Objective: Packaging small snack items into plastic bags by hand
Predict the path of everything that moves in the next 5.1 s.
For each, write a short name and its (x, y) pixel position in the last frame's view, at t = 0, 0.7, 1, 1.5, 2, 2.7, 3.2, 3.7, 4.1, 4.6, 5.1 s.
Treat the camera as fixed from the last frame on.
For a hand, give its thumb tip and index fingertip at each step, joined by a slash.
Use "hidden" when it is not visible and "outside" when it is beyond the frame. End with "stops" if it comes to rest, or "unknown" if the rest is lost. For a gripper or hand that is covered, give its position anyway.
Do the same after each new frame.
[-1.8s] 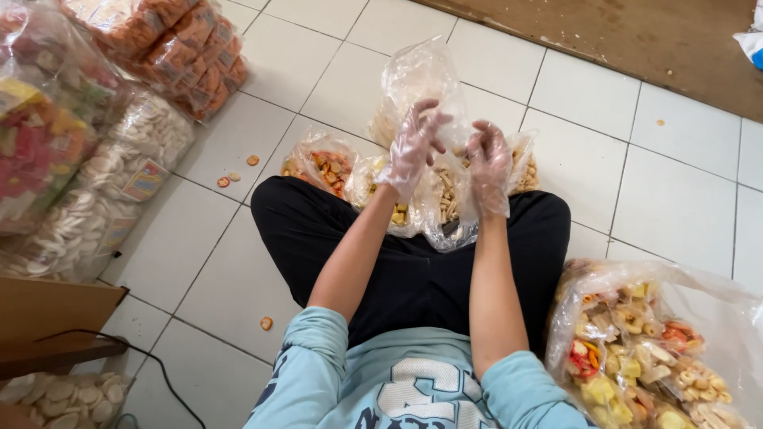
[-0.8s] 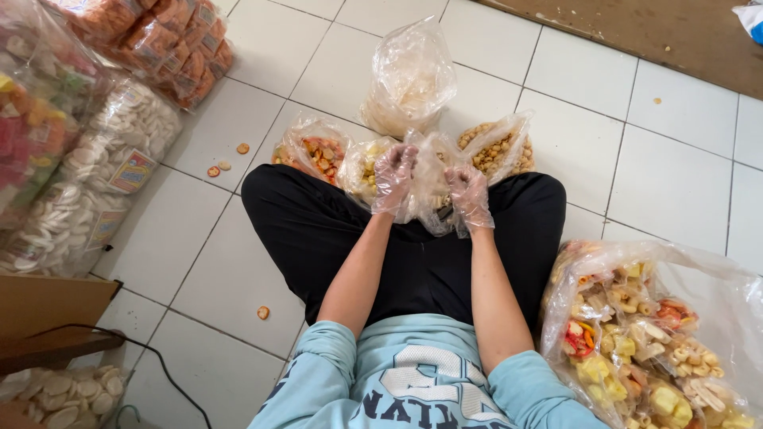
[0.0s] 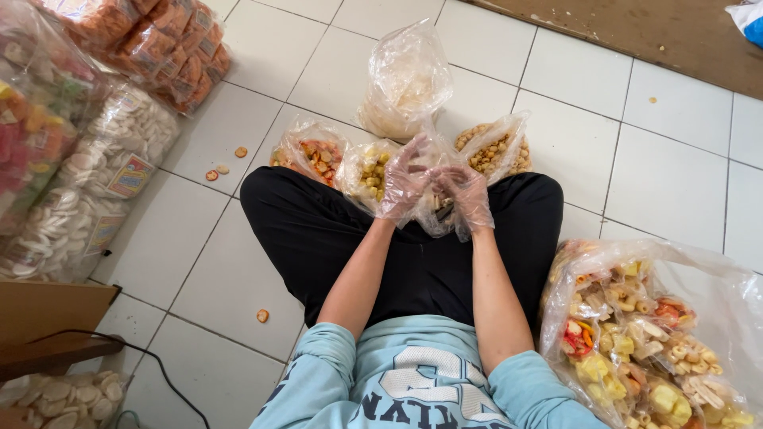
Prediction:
small clear plastic bag: (432, 169) (437, 167) (441, 160) (436, 166) (438, 170) (440, 166) (454, 169) (487, 166) (489, 172) (492, 177) (486, 176)
left hand: (446, 168)/(424, 132) (453, 178)/(442, 151) (450, 178)/(443, 151) (446, 170)/(440, 156) (455, 181)/(443, 157) (445, 170)/(445, 161) (456, 172)/(457, 164) (491, 161)/(488, 163) (497, 163)/(496, 161) (501, 162)/(501, 164) (487, 160)/(490, 167)
right hand: (433, 178)/(439, 168) (437, 176)/(445, 176) (440, 176)/(447, 170) (428, 174)/(436, 163) (438, 177)/(444, 178) (433, 172)/(440, 161) (457, 165)/(461, 167) (503, 147)/(480, 155) (493, 155)/(486, 161) (493, 156)/(492, 160) (503, 151)/(504, 153)

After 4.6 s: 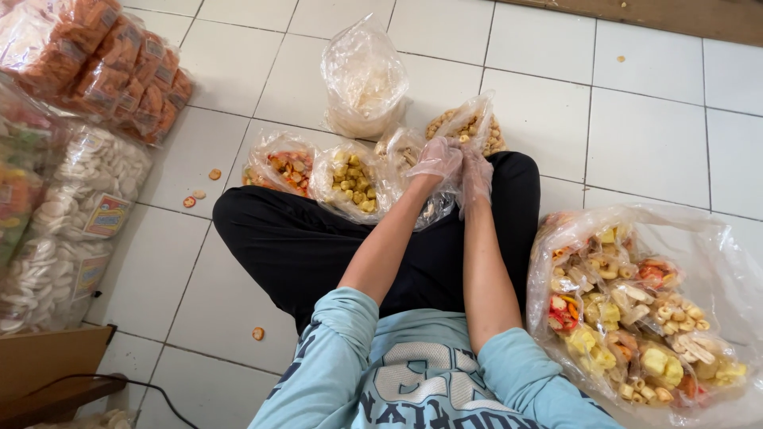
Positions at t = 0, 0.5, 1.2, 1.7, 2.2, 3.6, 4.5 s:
small clear plastic bag: (458, 161) (448, 161) (406, 160) (384, 166) (392, 154) (377, 161) (385, 154)
left hand: (463, 145)/(464, 147) (446, 146)/(451, 152) (392, 157)/(389, 153) (357, 150)/(368, 150) (350, 155)/(363, 144) (340, 145)/(342, 146) (340, 144)/(343, 130)
right hand: (454, 140)/(455, 144) (459, 134)/(462, 136) (424, 147)/(427, 146) (407, 147)/(401, 157) (438, 131)/(423, 140) (420, 157)/(416, 162) (432, 146)/(421, 129)

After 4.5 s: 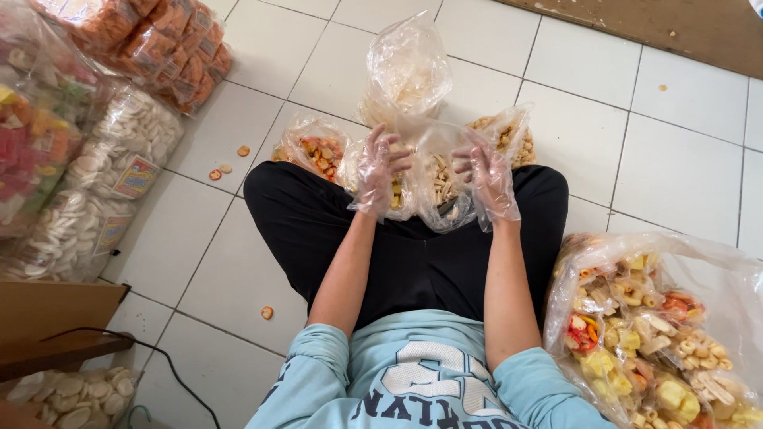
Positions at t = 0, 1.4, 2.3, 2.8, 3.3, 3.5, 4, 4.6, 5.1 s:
small clear plastic bag: (427, 153) (416, 170) (414, 162) (416, 157) (418, 154) (415, 154) (415, 154) (414, 154) (416, 148)
left hand: (384, 137)/(387, 123) (390, 146)/(416, 141) (391, 147)/(411, 145) (387, 153)/(407, 136) (376, 144)/(426, 132) (384, 149)/(424, 140) (386, 151)/(417, 140) (384, 147)/(417, 141) (397, 148)/(426, 132)
right hand: (475, 150)/(466, 131) (429, 186)/(432, 185) (440, 176)/(438, 160) (471, 131)/(483, 136) (433, 149)/(440, 146) (465, 134)/(463, 135) (432, 186)/(431, 183) (432, 170)/(438, 170) (425, 158)/(436, 154)

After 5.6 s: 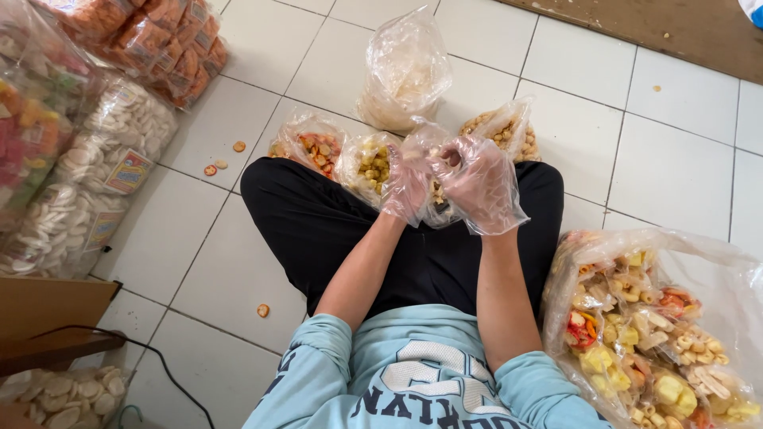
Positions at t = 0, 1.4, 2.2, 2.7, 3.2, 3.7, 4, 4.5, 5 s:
few pale snack sticks: hidden hidden (470, 156) (450, 162) (451, 145) (445, 155) (445, 151) (421, 161) hidden
right hand: (434, 158)/(445, 163) (434, 165)/(432, 166) (489, 150)/(479, 146) (457, 151)/(453, 149) (456, 139)/(463, 134) (438, 152)/(451, 143) (447, 145)/(458, 136) (430, 150)/(438, 143) (458, 150)/(467, 137)

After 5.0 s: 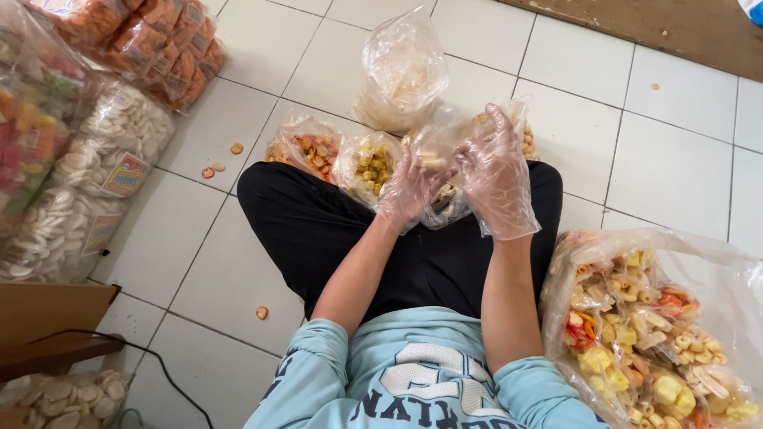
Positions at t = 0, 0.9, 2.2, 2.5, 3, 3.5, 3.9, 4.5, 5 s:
handful of pale snack sticks: hidden hidden hidden hidden hidden (468, 152) (490, 141) (494, 139) (487, 139)
left hand: (406, 146)/(434, 150) (389, 144)/(418, 142) (391, 148)/(421, 146) (389, 147)/(420, 145) (390, 148)/(420, 146) (389, 148)/(418, 146) (396, 148)/(420, 145) (406, 150)/(428, 149) (401, 148)/(426, 148)
right hand: (457, 153)/(466, 140) (477, 134)/(472, 113) (419, 196)/(429, 202) (416, 196)/(424, 201) (427, 170)/(435, 176) (490, 133)/(474, 135) (524, 120)/(504, 123) (517, 124)/(500, 127) (504, 119)/(484, 127)

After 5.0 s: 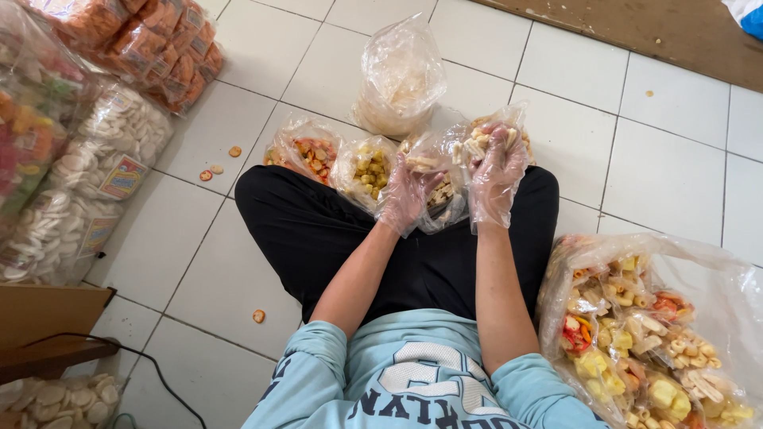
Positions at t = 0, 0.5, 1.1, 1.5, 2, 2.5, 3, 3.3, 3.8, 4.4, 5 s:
right hand: (501, 122)/(482, 130) (488, 125)/(477, 132) (484, 131)/(480, 139) (471, 132)/(475, 141) (455, 134)/(461, 147) (466, 139)/(472, 130) (484, 129)/(475, 133) (494, 130)/(482, 139) (477, 142)/(477, 159) (476, 156)/(487, 148) (488, 142)/(487, 142)

